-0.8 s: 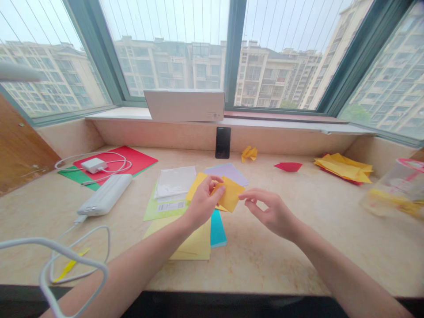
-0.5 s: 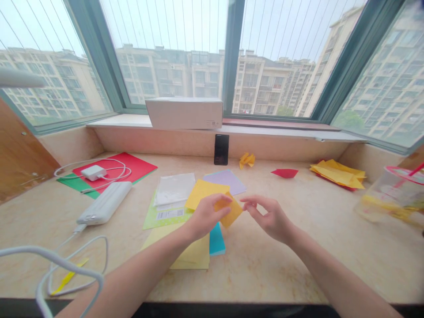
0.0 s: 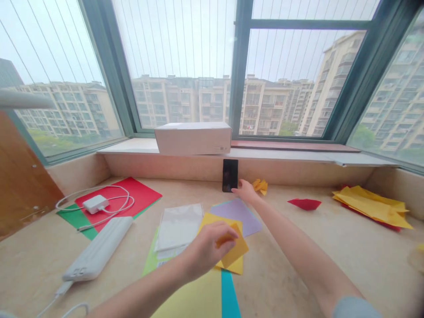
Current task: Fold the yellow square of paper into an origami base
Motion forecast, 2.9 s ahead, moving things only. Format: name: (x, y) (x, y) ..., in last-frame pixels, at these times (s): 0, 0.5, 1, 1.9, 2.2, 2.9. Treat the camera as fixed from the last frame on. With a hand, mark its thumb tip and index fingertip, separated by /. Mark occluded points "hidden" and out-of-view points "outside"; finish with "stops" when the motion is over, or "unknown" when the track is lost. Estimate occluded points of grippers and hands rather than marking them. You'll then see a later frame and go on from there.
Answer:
left hand: (233, 242)/(239, 244) (230, 237)/(231, 239) stops

